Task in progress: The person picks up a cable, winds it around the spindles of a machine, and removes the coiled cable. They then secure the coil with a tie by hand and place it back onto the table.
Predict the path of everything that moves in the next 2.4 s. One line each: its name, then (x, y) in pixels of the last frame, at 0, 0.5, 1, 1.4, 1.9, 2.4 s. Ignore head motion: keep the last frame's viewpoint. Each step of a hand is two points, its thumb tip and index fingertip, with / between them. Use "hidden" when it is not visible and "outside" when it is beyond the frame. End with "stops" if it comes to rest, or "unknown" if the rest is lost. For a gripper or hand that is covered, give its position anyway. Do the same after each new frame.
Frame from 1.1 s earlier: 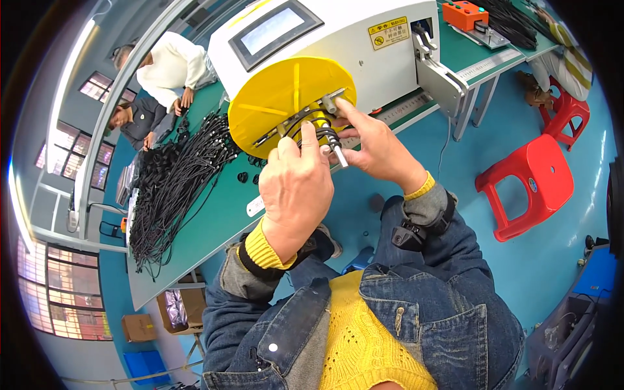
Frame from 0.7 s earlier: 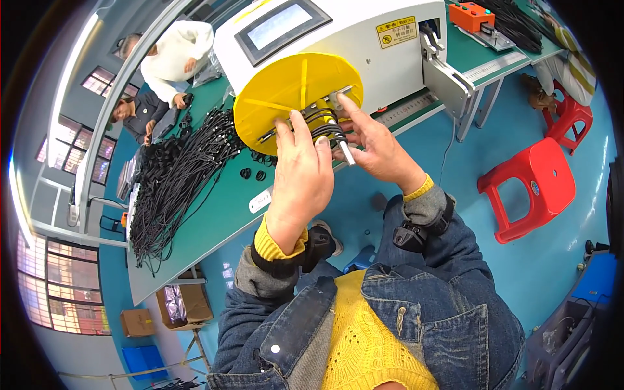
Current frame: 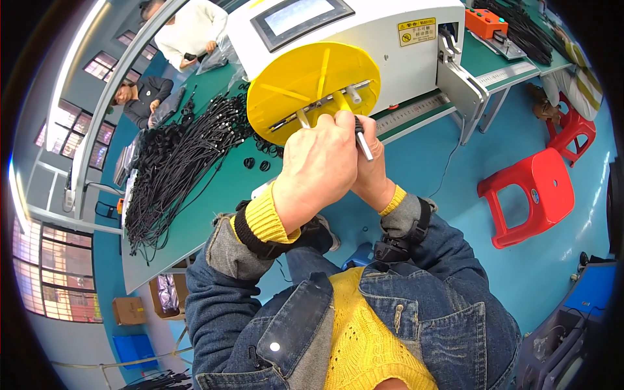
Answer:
coiled black cable: (357, 128) (347, 174) (337, 216) (324, 237) (313, 252) (306, 238)
left hand: (345, 143)/(339, 134) (360, 166)/(353, 153) (341, 222)/(335, 203) (338, 248)/(335, 248) (318, 247)/(328, 255) (316, 247)/(321, 243)
right hand: (328, 144)/(351, 118) (343, 166)/(363, 143) (343, 199)/(341, 189) (337, 227)/(335, 220) (318, 246)/(321, 239) (303, 246)/(298, 219)

